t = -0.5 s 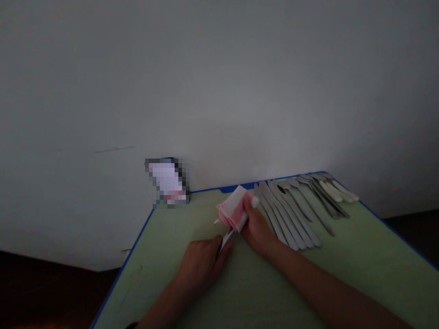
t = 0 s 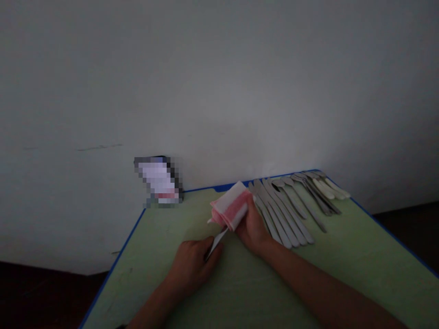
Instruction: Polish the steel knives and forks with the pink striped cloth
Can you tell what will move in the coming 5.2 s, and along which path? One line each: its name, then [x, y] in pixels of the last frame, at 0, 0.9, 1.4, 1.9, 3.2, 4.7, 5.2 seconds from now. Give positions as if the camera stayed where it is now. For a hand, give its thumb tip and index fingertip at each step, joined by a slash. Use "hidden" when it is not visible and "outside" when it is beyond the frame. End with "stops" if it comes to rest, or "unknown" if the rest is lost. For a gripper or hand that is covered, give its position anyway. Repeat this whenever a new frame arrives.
pink striped cloth: [230, 206] [235, 203] [236, 206] hidden [232, 210] [233, 212] [240, 209]
steel table knife: [228, 228] [232, 226] [234, 233] [231, 227] [231, 241] [234, 250] [242, 245]
left hand: [222, 245]/[215, 260] [224, 247]/[227, 231] [228, 259]/[224, 262] [227, 250]/[223, 257] [228, 262]/[218, 274] [234, 262]/[226, 274] [244, 319]/[247, 285]

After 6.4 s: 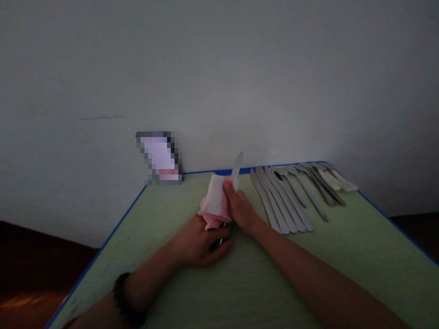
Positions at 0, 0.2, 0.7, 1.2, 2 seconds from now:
pink striped cloth: [216, 201] [215, 195] [217, 181] [217, 179] [217, 171]
steel table knife: [229, 199] [229, 189] [226, 191] [224, 204] [225, 196]
left hand: [229, 244]/[221, 246] [232, 232]/[226, 236] [230, 230]/[222, 232] [233, 259]/[226, 255] [230, 237]/[235, 219]
right hand: [225, 183]/[221, 204] [224, 177]/[221, 197] [224, 166]/[220, 185] [221, 165]/[222, 178] [225, 163]/[221, 176]

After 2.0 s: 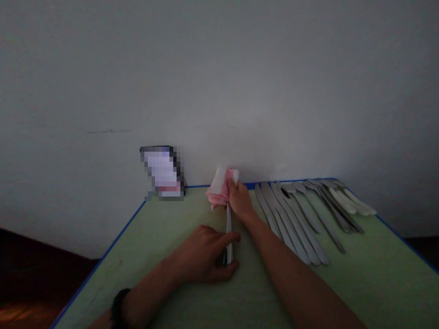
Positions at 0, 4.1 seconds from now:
pink striped cloth: [221, 186] [231, 210]
left hand: [233, 265]/[239, 242] [224, 251]/[227, 238]
right hand: [229, 178]/[225, 191] [239, 195]/[237, 207]

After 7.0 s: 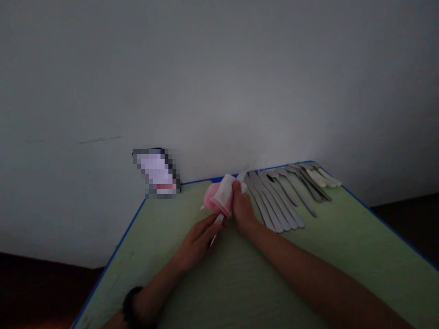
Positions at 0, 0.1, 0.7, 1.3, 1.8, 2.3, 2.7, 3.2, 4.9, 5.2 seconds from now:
pink striped cloth: [221, 195] [226, 193] [220, 198] [213, 206] [214, 201] [207, 210] [210, 198] [210, 191] [215, 179] [212, 193]
steel table knife: [227, 207] [231, 208] [229, 195] [226, 200] [230, 193] [218, 201] [220, 199] [218, 201] stops
left hand: [223, 224]/[226, 230] [226, 235]/[229, 241] [226, 228]/[228, 243] [221, 222]/[223, 241] [223, 214]/[223, 239] [222, 223]/[225, 245] [226, 219]/[226, 236] [228, 223]/[226, 220] [222, 218]/[225, 217] [224, 220]/[224, 220]
right hand: [237, 181]/[228, 199] [241, 179]/[231, 194] [229, 185]/[228, 203] [217, 195]/[216, 204] [223, 190]/[217, 205] [213, 196]/[215, 215] [216, 184]/[216, 201] [217, 180]/[216, 193] [221, 169]/[219, 181] [217, 180]/[217, 193]

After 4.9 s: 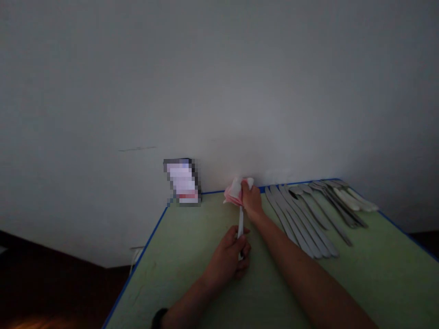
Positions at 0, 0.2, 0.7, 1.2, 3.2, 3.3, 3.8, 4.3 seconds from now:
pink striped cloth: [237, 190] [235, 205] [241, 211] [249, 192] [248, 207] [248, 208] [239, 217] [239, 218]
steel table knife: [241, 214] [241, 217] [249, 218] [253, 222] [254, 217] [255, 218] [250, 211] [249, 214]
left hand: [248, 235]/[248, 233] [250, 237]/[248, 236] [257, 243]/[256, 244] [258, 249]/[259, 249] [260, 260]/[252, 269] [261, 265]/[251, 272] [259, 258]/[251, 271] [260, 263]/[251, 272]
right hand: [244, 181]/[241, 193] [241, 193]/[240, 206] [250, 201]/[246, 214] [257, 182]/[251, 188] [256, 197]/[251, 212] [256, 198]/[251, 213] [248, 202]/[245, 219] [249, 201]/[245, 215]

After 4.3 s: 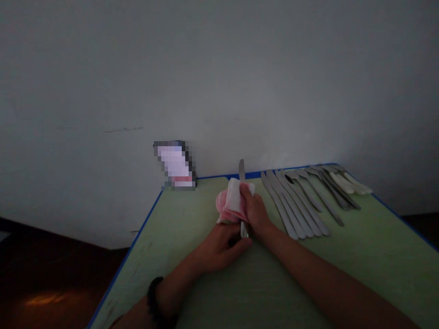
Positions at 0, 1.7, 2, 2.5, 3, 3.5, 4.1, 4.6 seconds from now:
pink striped cloth: [233, 201] [233, 181] [232, 191] [233, 188] [234, 173] [230, 181] [228, 195] [253, 180]
steel table knife: [243, 197] [238, 199] [237, 198] [238, 203] [238, 200] [238, 202] [236, 201] [250, 207]
left hand: [252, 242]/[243, 250] [244, 218]/[241, 227] [239, 214]/[240, 229] [245, 218]/[240, 230] [244, 216]/[246, 221] [244, 217]/[242, 222] [242, 215]/[244, 226] [247, 232]/[245, 231]
right hand: [243, 185]/[239, 199] [240, 171]/[235, 182] [237, 180]/[236, 195] [236, 177]/[236, 191] [239, 162]/[236, 174] [237, 170]/[234, 183] [236, 186]/[232, 197] [259, 171]/[253, 180]

